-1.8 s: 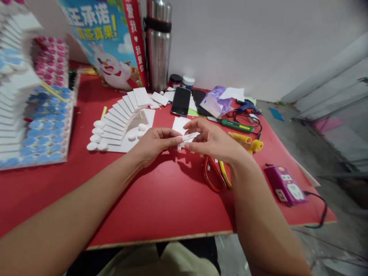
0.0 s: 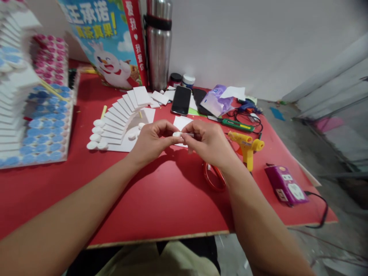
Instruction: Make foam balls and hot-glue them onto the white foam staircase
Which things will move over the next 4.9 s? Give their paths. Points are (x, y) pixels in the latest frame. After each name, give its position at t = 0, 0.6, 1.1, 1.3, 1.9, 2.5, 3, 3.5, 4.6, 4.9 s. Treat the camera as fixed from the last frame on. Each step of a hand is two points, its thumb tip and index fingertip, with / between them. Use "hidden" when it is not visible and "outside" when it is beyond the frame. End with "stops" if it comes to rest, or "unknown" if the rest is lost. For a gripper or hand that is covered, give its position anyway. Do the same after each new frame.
yellow hot glue gun: (247, 145) (247, 145) (247, 145) (247, 145) (247, 145) (247, 145) (247, 145) (247, 145) (246, 146) (265, 136)
left hand: (185, 139)/(178, 136) (187, 142)/(175, 139) (186, 141)/(183, 140) (188, 140)/(186, 137) (177, 131)/(180, 136) (186, 135)/(183, 141) (184, 134)/(180, 141) (185, 133)/(182, 136) (184, 134)/(180, 135) (184, 129)/(179, 133)
right hand: (182, 136)/(183, 140) (180, 139)/(180, 142) (180, 138)/(181, 141) (180, 136)/(184, 140) (189, 114)/(188, 131) (183, 135)/(182, 134) (188, 127)/(189, 127) (181, 130)/(183, 133) (235, 151)/(243, 161) (245, 136)/(243, 139)

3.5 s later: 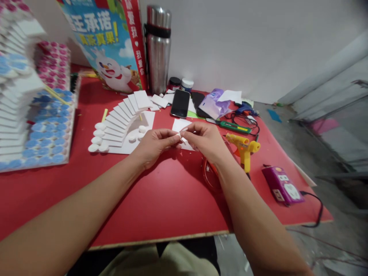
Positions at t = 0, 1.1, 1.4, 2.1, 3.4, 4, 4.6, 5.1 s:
small white fabric-wrapped foam ball: (181, 137) (180, 135) (177, 132) (172, 129) (173, 132) stops
yellow hot glue gun: (244, 146) (243, 148) (260, 138) (215, 132) (207, 136) (205, 138) (209, 135) (213, 135)
left hand: (184, 136)/(182, 138) (183, 136)/(180, 137) (183, 132)/(179, 135) (174, 126)/(174, 131) (175, 127)/(174, 133) stops
right hand: (181, 133)/(182, 136) (232, 153)/(241, 162) (242, 138)/(240, 141) (202, 138)/(206, 157) (196, 141)/(205, 162) (195, 145)/(204, 163) (198, 140)/(206, 162) (200, 140)/(208, 161)

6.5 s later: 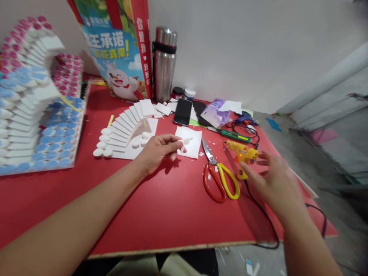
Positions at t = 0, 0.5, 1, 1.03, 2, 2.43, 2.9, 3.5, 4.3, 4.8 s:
small white fabric-wrapped foam ball: (183, 143) (183, 144) (186, 147) (186, 148) (185, 146) (185, 146) (185, 146) (182, 148) (180, 149) (179, 149)
left hand: (186, 142)/(183, 145) (186, 147)/(184, 145) (188, 150)/(186, 150) (188, 151)/(186, 150) (188, 146)/(184, 149) (188, 146)/(184, 149) (188, 149)/(182, 148) (190, 152)/(181, 148) (189, 155)/(177, 148) (185, 154)/(175, 149)
right hand: (242, 162)/(253, 154) (196, 135)/(192, 140) (195, 146)/(192, 147) (195, 147)/(192, 148) (192, 145)/(188, 147) (192, 147)/(187, 148) (191, 147)/(187, 151) (190, 148)/(184, 150) (194, 153)/(180, 151) (189, 156)/(178, 154)

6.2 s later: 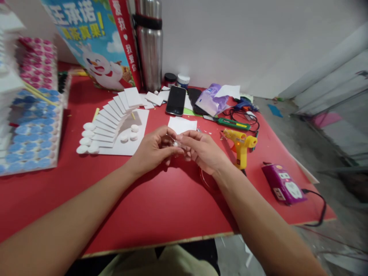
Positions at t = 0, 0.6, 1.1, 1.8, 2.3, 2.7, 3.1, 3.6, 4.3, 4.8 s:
scissors with red and yellow handles: (208, 173) (208, 173) (209, 156) (219, 155) (201, 163) (202, 163) (203, 163) (204, 165) (214, 161) (204, 163)
left hand: (184, 150)/(177, 141) (185, 146)/(179, 141) (181, 141)/(177, 138) (180, 139)/(176, 135) (180, 143)/(179, 138) (181, 143)/(179, 137) (182, 144)/(178, 139) (182, 143)/(178, 139) (179, 137)/(176, 134) (180, 143)/(179, 139)
right hand: (177, 138)/(181, 141) (178, 138)/(182, 140) (209, 165)/(213, 161) (212, 166)/(214, 154) (195, 176)/(202, 156) (195, 174)/(200, 157) (195, 173)/(200, 158) (198, 171)/(202, 160) (201, 171)/(210, 157) (195, 179)/(202, 155)

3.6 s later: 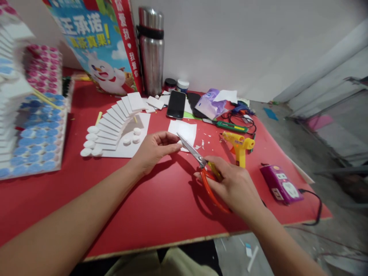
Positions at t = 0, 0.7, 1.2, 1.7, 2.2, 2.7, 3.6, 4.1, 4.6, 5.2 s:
scissors with red and yellow handles: (205, 166) (215, 162) (206, 164) (206, 164) (206, 165) (206, 166) (215, 159) (209, 158) (220, 156) (203, 162)
right hand: (199, 172)/(203, 162) (203, 172)/(210, 159) (197, 180)/(203, 157) (197, 181)/(204, 157) (198, 180)/(204, 158) (199, 180)/(204, 159) (213, 162)/(217, 157) (209, 161)/(214, 163) (217, 164)/(215, 156) (191, 180)/(202, 155)

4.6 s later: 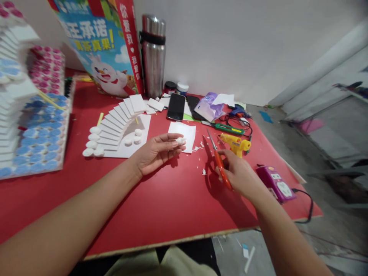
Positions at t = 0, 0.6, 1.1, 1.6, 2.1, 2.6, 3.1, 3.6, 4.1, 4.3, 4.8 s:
small white fabric-wrapped foam ball: (181, 141) (180, 143) (183, 144) (182, 145) (183, 146) (184, 146) (185, 148) (184, 148) (186, 146) stops
scissors with red and yellow handles: (218, 157) (203, 162) (201, 164) (201, 164) (201, 166) (216, 159) (209, 154) (206, 160) stops
left hand: (179, 144)/(180, 137) (182, 145)/(179, 140) (185, 146)/(182, 141) (185, 147)/(180, 143) (186, 148)/(181, 144) (184, 150)/(186, 141) (188, 150)/(187, 140) (186, 151)/(190, 138) (189, 149)/(189, 145) (187, 148)/(188, 144) (186, 149)/(188, 140)
right hand: (215, 165)/(213, 156) (191, 180)/(202, 156) (188, 181)/(198, 156) (189, 177)/(198, 159) (193, 174)/(199, 161) (205, 163)/(213, 156) (206, 159)/(211, 155) (185, 148)/(187, 153) (187, 145)/(188, 151) (186, 145)/(188, 151) (184, 149)/(184, 151)

